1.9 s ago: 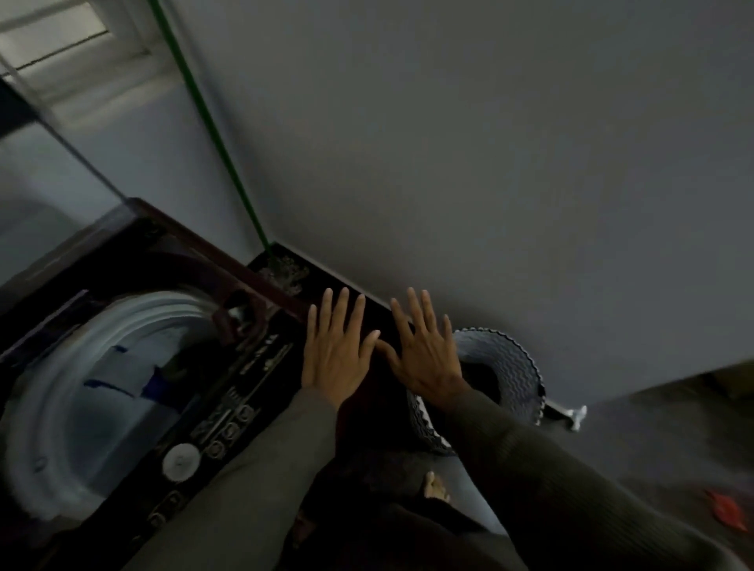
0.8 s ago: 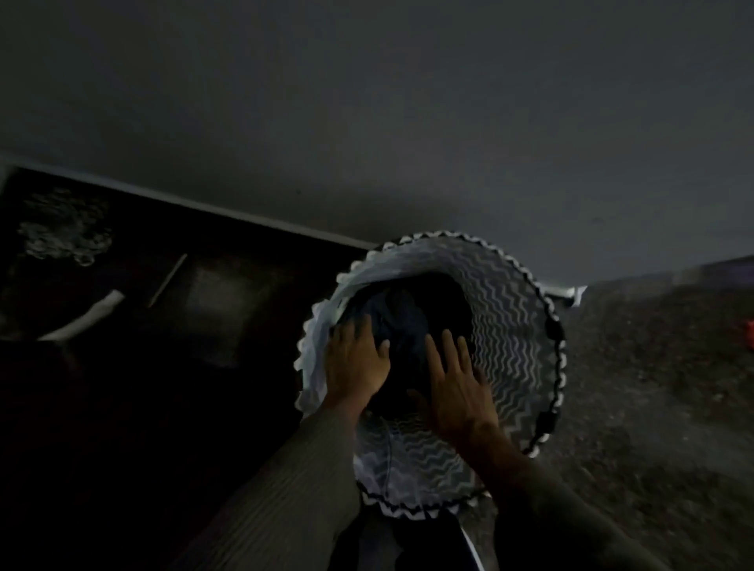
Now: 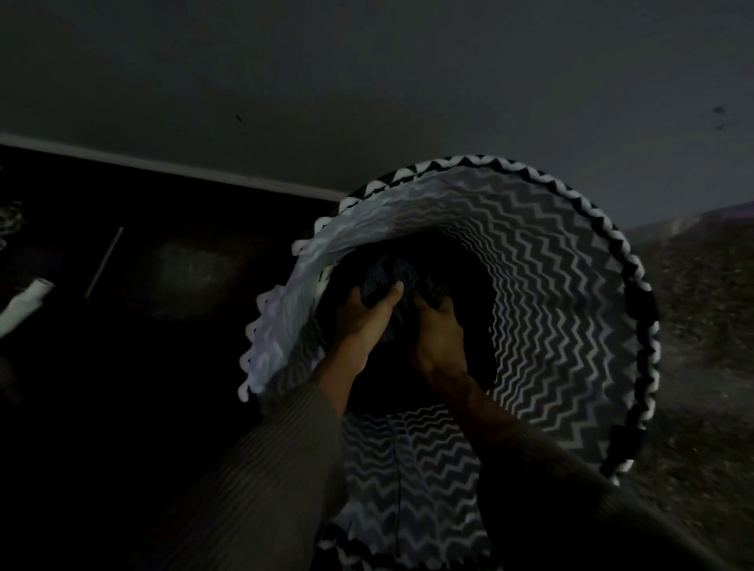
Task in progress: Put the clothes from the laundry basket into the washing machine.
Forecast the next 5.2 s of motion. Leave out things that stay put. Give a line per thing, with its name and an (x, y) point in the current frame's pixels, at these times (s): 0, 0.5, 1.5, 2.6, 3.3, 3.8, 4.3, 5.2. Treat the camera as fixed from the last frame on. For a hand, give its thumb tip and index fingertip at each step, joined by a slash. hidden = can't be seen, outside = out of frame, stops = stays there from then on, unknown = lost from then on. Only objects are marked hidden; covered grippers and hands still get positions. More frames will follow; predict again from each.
blue striped garment: (397, 288) (414, 311) hidden hidden hidden hidden hidden hidden
left hand: (405, 276)/(362, 282) (424, 306)/(361, 307) unknown
right hand: (402, 315)/(410, 288) (424, 398)/(416, 346) unknown

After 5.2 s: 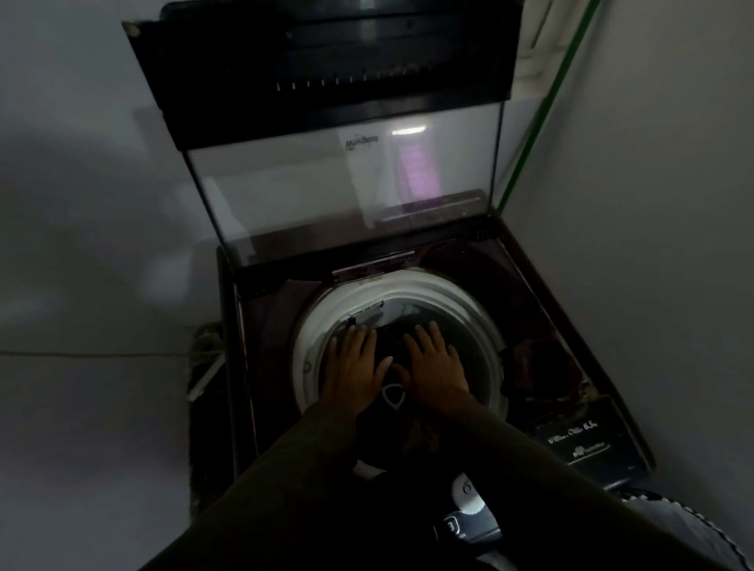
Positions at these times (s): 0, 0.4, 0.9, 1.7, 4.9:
left hand: (390, 355)/(371, 339) (473, 348)/(456, 316) (674, 432)/(644, 374) outside unknown
right hand: (394, 362)/(408, 332) (477, 361)/(498, 321) (668, 432)/(694, 388) outside unknown

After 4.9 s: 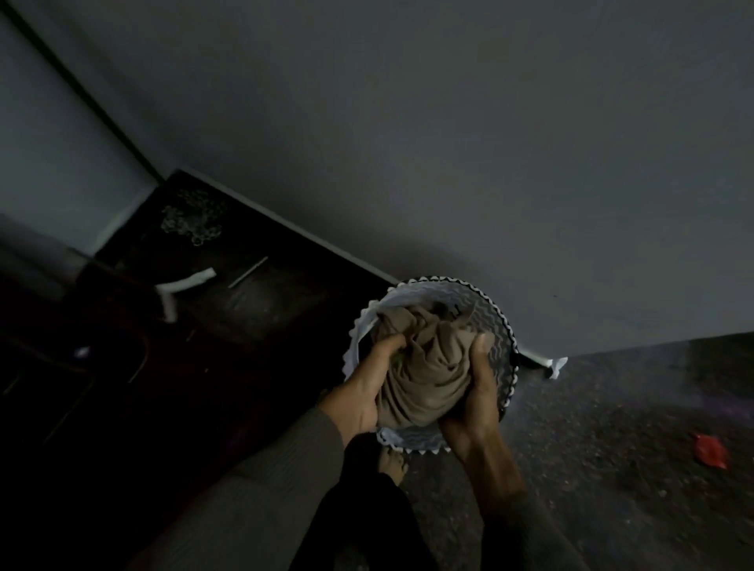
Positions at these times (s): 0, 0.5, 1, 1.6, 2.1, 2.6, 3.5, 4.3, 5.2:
tan garment: hidden (359, 361) hidden outside outside outside hidden hidden hidden

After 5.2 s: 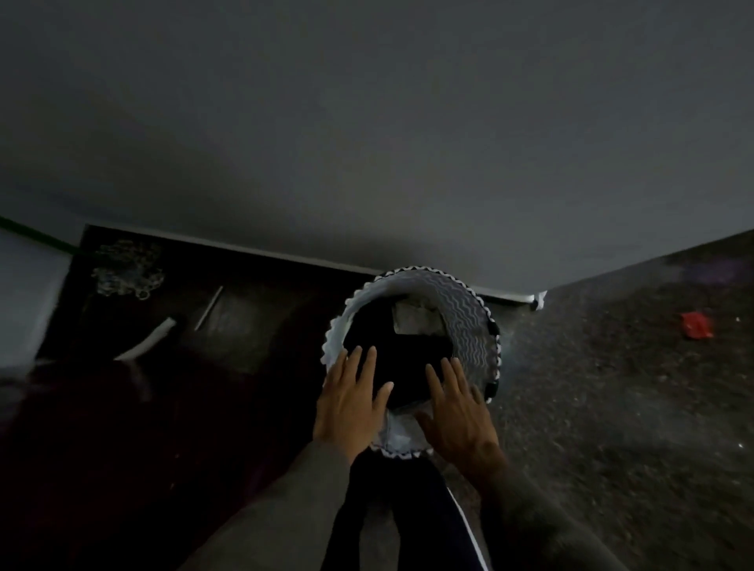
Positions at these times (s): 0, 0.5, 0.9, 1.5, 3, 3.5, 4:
dark navy garment: (401, 359) (401, 359) (394, 362) (397, 342) (423, 356) (351, 350) (16, 428)
left hand: (391, 378)/(370, 342) (386, 344)/(370, 321) (394, 335)/(364, 327) (419, 336)/(408, 341) (367, 376)/(367, 361) (178, 398)/(237, 349) outside
right hand: (415, 403)/(431, 357) (390, 371)/(409, 340) (384, 371)/(404, 351) (403, 351)/(408, 342) unknown

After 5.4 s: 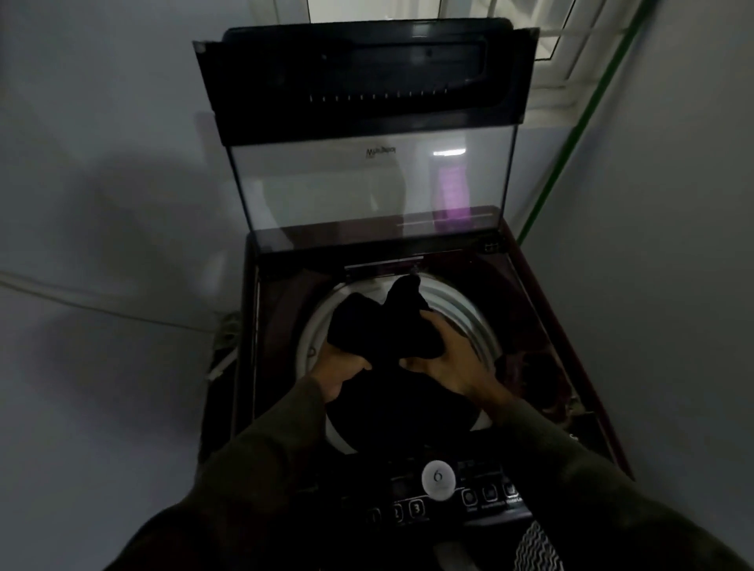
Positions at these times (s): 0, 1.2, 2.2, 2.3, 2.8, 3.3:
dark navy garment: (386, 347) (389, 380) (389, 380) (389, 380) (389, 380) hidden
left hand: (373, 370)/(364, 341) (386, 368)/(377, 336) (612, 434)/(598, 379) (654, 466)/(639, 406) outside outside
right hand: (401, 364)/(417, 313) (397, 371)/(405, 341) (616, 434)/(638, 396) (654, 464)/(675, 423) outside outside

